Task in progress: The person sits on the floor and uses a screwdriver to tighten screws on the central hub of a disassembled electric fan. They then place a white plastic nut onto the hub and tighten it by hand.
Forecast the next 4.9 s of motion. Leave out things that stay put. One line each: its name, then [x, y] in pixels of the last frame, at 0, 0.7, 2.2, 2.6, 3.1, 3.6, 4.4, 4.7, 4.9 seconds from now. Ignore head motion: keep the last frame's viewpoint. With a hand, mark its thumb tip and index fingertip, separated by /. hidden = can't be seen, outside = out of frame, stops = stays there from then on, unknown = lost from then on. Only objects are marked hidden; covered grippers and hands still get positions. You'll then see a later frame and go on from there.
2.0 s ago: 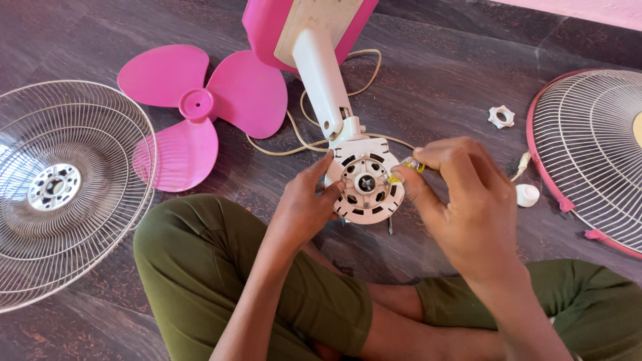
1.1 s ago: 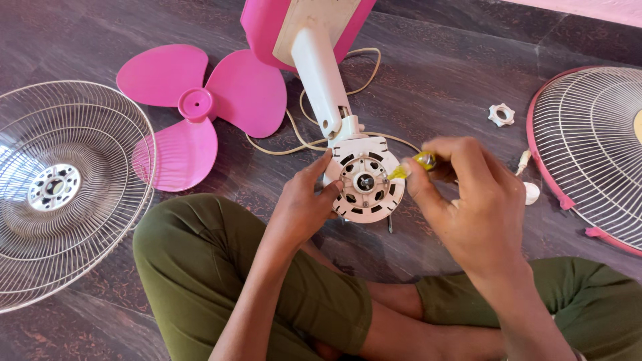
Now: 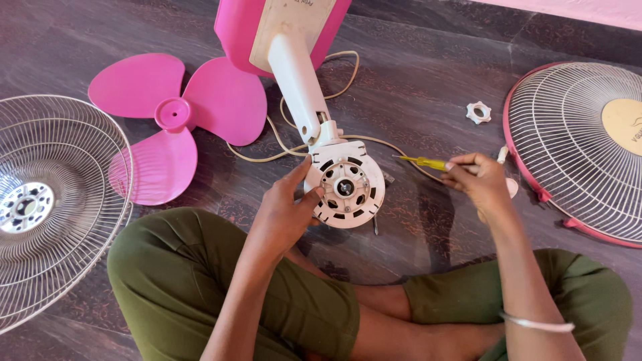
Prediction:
yellow screwdriver: [427, 162] [404, 169] [404, 175] stops
white plastic lobed nut: [478, 112] [478, 112] [478, 112] [478, 112] [478, 112] [478, 112] [466, 129] [468, 130] [464, 138]
left hand: [322, 190]/[306, 158] [320, 190]/[304, 160] [325, 184]/[311, 156] [321, 170]/[318, 142] [460, 189]/[477, 156] [490, 150]/[489, 131] [462, 152]/[457, 133] [467, 152]/[459, 135] [461, 147]/[453, 129]
right hand: [451, 166]/[451, 162] [418, 188]/[426, 179] [374, 173]/[373, 155] [385, 169]/[383, 154] [434, 141]/[435, 130] [477, 144]/[479, 133] [462, 143]/[469, 126] [468, 142]/[477, 118] [460, 148]/[469, 132]

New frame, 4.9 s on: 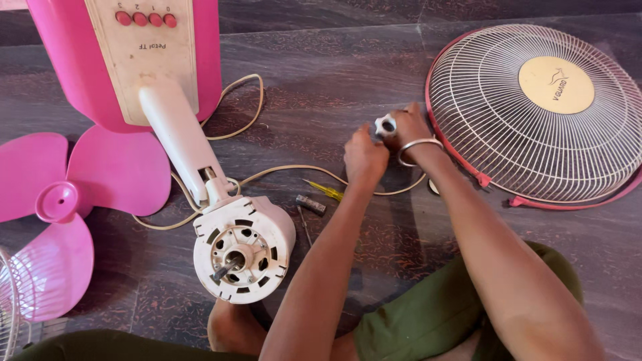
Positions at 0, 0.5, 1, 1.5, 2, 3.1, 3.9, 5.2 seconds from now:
white plastic lobed nut: [386, 125] [373, 136] [286, 173] [143, 326] [138, 350] [164, 331] [164, 333] [168, 327]
left hand: [379, 142]/[366, 123] [364, 146]/[359, 130] [306, 203]/[287, 175] [152, 287]/[140, 266] [171, 300]/[167, 271] [162, 307]/[164, 273] [162, 308]/[161, 273] [162, 342]/[161, 299]
right hand: [384, 137]/[389, 118] [370, 151]/[377, 124] [290, 190]/[293, 139] [166, 354]/[144, 281] outside/[136, 312] [190, 352]/[164, 293] [185, 354]/[164, 297] [206, 344]/[170, 293]

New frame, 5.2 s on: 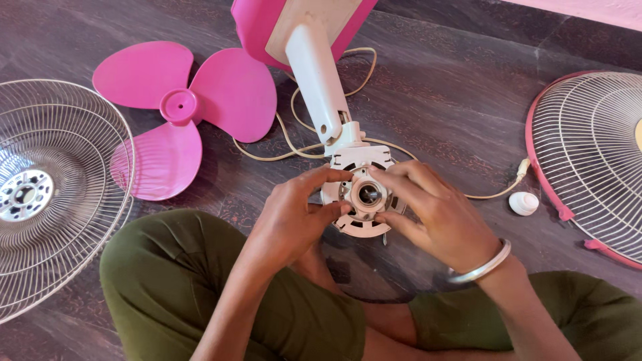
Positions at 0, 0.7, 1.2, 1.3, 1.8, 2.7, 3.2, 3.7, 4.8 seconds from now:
left hand: [348, 208]/[349, 177] [343, 202]/[344, 176] [335, 200]/[342, 172] [339, 198]/[343, 172] [345, 211]/[348, 171] [343, 201]/[350, 165] [340, 206]/[349, 174] [335, 201]/[345, 179] [333, 202]/[343, 181]
right hand: [378, 222]/[372, 170] [380, 218]/[371, 172] [370, 228]/[384, 180] [375, 225]/[378, 171] [366, 219]/[380, 167] [394, 211]/[384, 187] [426, 177]/[423, 168] [420, 190]/[423, 177] unknown

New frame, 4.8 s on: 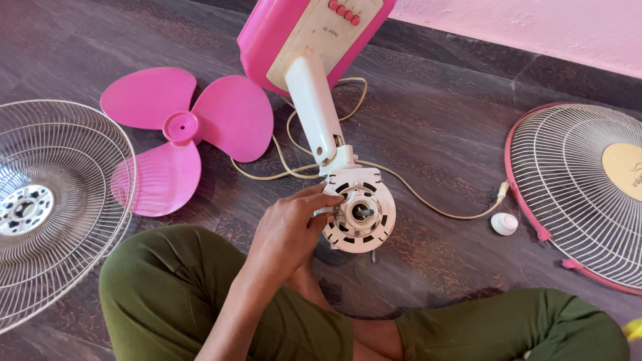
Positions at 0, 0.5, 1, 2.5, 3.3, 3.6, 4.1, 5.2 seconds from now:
left hand: [327, 217]/[337, 197] [328, 215]/[337, 196] [326, 217]/[337, 197] [338, 233]/[324, 199] [335, 226]/[321, 195] [325, 215]/[319, 193] [334, 218]/[318, 189] [341, 227]/[326, 167]

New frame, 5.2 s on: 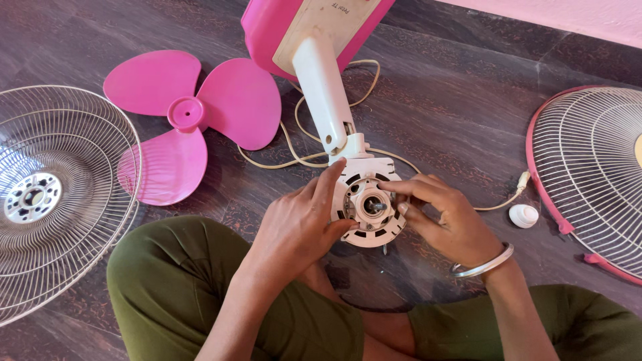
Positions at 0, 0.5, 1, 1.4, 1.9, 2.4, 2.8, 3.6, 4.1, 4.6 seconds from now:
left hand: [351, 221]/[336, 158] [359, 229]/[349, 174] [343, 216]/[346, 183] [348, 211]/[335, 186] [343, 209]/[331, 168] [355, 219]/[335, 166] [351, 212]/[332, 161] [369, 231]/[336, 161] [338, 210]/[337, 157] [331, 207]/[333, 148]
right hand: [404, 212]/[386, 191] [398, 213]/[385, 186] [393, 215]/[385, 181] [401, 214]/[392, 201] [401, 212]/[390, 198] [404, 209]/[384, 186] [404, 209]/[389, 180] [403, 210]/[382, 173] [407, 205]/[389, 181] [410, 209]/[400, 205]

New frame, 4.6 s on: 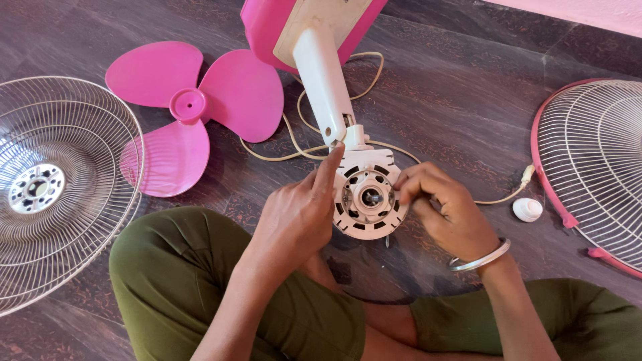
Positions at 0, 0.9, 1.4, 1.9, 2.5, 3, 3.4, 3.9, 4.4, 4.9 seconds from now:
left hand: [332, 201]/[334, 142] [354, 217]/[330, 138] [343, 210]/[336, 139] [331, 202]/[334, 140] [330, 204]/[332, 140] [336, 199]/[330, 140] [360, 224]/[328, 139] [341, 215]/[332, 142] [328, 204]/[329, 139] [336, 206]/[329, 137]
right hand: [410, 203]/[401, 199] [409, 200]/[383, 173] [410, 199]/[395, 179] [410, 202]/[400, 195] [409, 204]/[397, 201] [405, 205]/[390, 198] [404, 198]/[377, 180] [404, 200]/[387, 178] [405, 200]/[395, 194] [402, 200]/[387, 192]

